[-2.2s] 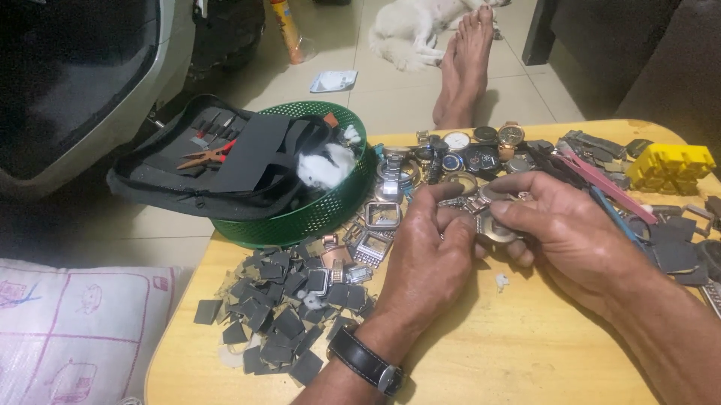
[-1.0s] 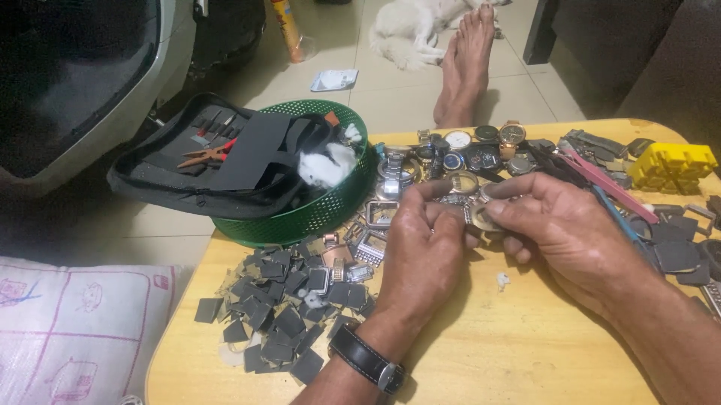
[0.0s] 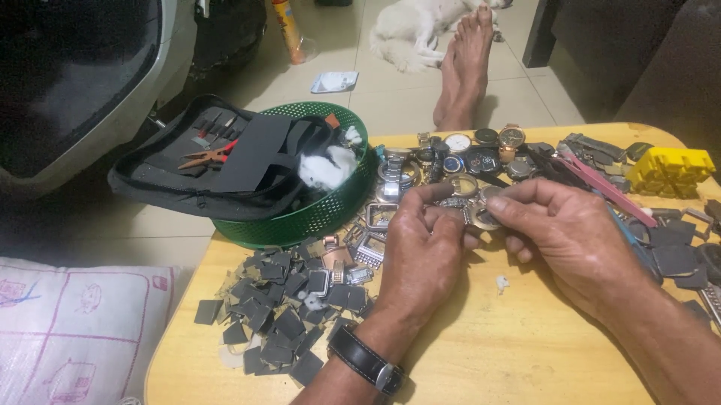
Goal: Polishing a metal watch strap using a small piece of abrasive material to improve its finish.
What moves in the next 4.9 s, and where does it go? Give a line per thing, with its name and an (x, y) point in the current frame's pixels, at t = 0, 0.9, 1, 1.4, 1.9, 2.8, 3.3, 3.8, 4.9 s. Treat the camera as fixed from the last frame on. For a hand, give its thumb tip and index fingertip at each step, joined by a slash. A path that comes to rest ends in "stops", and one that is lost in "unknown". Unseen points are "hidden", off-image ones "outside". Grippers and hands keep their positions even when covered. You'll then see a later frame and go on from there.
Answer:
left hand: (456, 219)/(449, 187) (469, 224)/(466, 199) (470, 225)/(467, 198) (467, 223)/(463, 199) (469, 225)/(464, 197) (463, 220)/(456, 194) (464, 223)/(463, 194) (458, 224)/(462, 195) (458, 227)/(460, 192)
right hand: (503, 207)/(498, 203) (504, 211)/(506, 196) (506, 209)/(509, 193) (506, 211)/(508, 192) (505, 207)/(514, 186) (504, 220)/(496, 181) (505, 224)/(494, 199) (502, 231)/(489, 216) (502, 232)/(497, 206)

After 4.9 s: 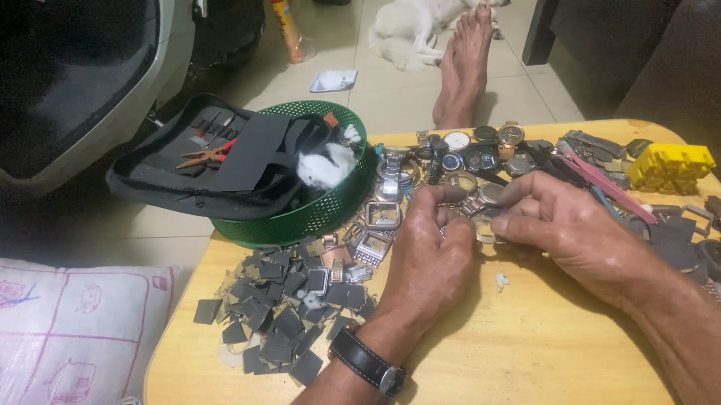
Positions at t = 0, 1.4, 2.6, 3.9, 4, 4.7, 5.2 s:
silver metal watch with link strap: (480, 222) (488, 213) (488, 211) (495, 218) (493, 219) (498, 210) (484, 214)
left hand: (459, 226)/(461, 190) (470, 227)/(475, 196) (472, 225)/(480, 206) (477, 226)/(486, 217) (476, 226)/(485, 217) (482, 216)/(496, 240) (470, 210)/(490, 227)
right hand: (503, 230)/(498, 205) (508, 196)/(509, 177) (507, 201)/(504, 183) (511, 195)/(513, 185) (507, 199)/(512, 181) (531, 183)/(516, 177) (497, 210)/(487, 194)

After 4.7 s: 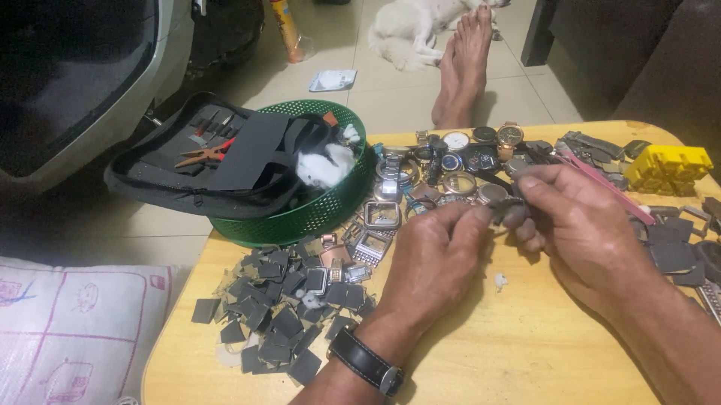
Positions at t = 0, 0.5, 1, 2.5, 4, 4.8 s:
silver metal watch with link strap: (498, 210) (483, 214) (487, 219) (478, 222) (494, 220) (499, 220)
left hand: (482, 217)/(495, 240) (470, 210)/(490, 227) (478, 216)/(490, 232) (484, 235)/(475, 208) (481, 230)/(481, 203) (461, 233)/(463, 195)
right hand: (531, 183)/(515, 177) (497, 210)/(487, 195) (510, 205)/(501, 198) (503, 214)/(499, 199) (497, 206)/(494, 215) (481, 237)/(483, 220)

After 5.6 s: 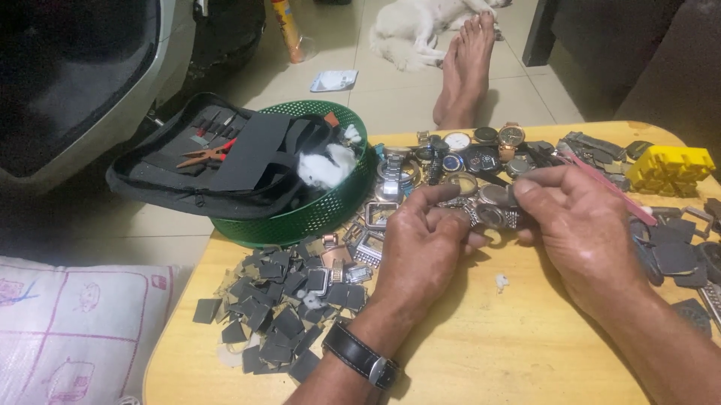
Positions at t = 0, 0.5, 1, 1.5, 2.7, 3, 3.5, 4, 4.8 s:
silver metal watch with link strap: (487, 214) (472, 202) (482, 204) (483, 206) (490, 223) (487, 214) (478, 210) (478, 214) (484, 221)
left hand: (462, 219)/(453, 191) (455, 207)/(443, 174) (472, 219)/(469, 201) (471, 218)/(475, 209) (479, 229)/(492, 221) (472, 223)/(482, 212) (469, 217)/(477, 203) (469, 219)/(480, 204) (476, 226)/(490, 231)
right hand: (525, 192)/(525, 178) (494, 206)/(494, 195) (501, 204)/(507, 180) (498, 209)/(507, 177) (492, 201)/(494, 193) (502, 196)/(495, 192) (484, 212)/(486, 204) (482, 212)/(487, 180) (487, 207)/(485, 208)

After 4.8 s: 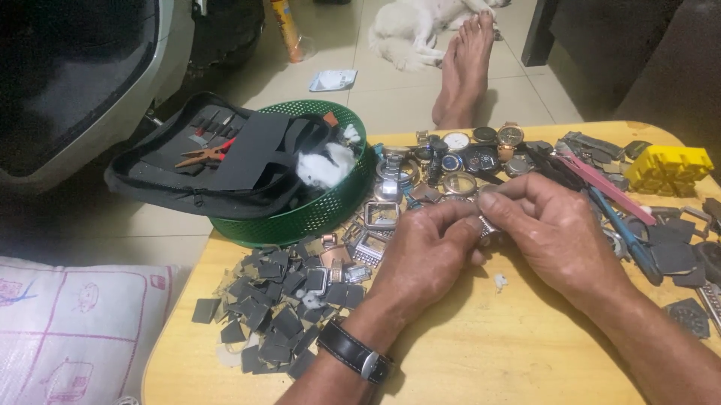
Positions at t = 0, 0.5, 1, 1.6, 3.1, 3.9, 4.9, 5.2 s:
silver metal watch with link strap: (483, 220) (483, 224) (481, 215) (484, 205) (488, 204) (484, 207) (495, 205) (490, 216)
left hand: (475, 225)/(490, 230) (476, 227)/(490, 221) (470, 222)/(482, 216) (469, 216)/(477, 205) (476, 230)/(477, 207) (474, 219)/(478, 216) (479, 218)/(489, 235) (478, 224)/(488, 244)
right hand: (486, 206)/(485, 208) (482, 211)/(484, 211) (497, 211)/(492, 192) (495, 202)/(497, 175) (506, 210)/(502, 179) (507, 208)/(513, 169) (516, 190)/(528, 173) (496, 203)/(499, 189)

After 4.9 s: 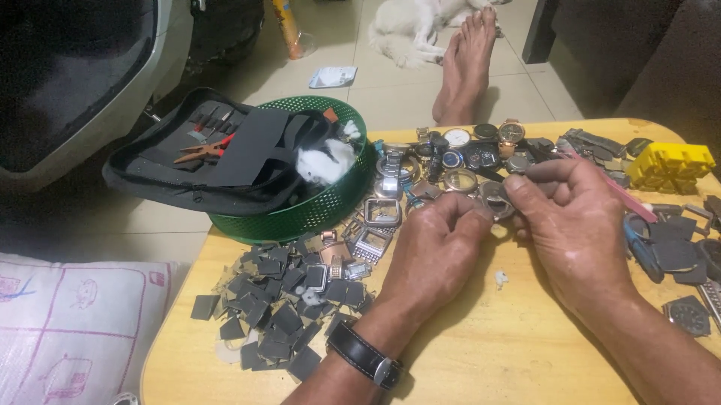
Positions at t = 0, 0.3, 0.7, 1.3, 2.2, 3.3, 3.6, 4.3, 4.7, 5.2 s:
silver metal watch with link strap: (496, 204) (491, 214) (488, 211) (487, 210) (482, 210) (485, 201) (486, 202) (491, 204) (495, 207) (493, 210)
left hand: (480, 217)/(490, 234) (479, 222)/(489, 242) (478, 215)/(486, 238) (481, 220)/(491, 242) (477, 217)/(492, 229) (476, 211)/(484, 213) (471, 211)/(480, 222) (473, 213)/(482, 225) (480, 214)/(486, 235) (470, 213)/(481, 230)
right hand: (517, 188)/(529, 171) (497, 202)/(500, 187) (496, 199)/(503, 167) (499, 197)/(506, 185) (489, 209)/(481, 186) (503, 197)/(506, 177) (504, 199)/(512, 171) (512, 192)/(520, 180) (515, 193)/(523, 180) (511, 198)/(508, 175)

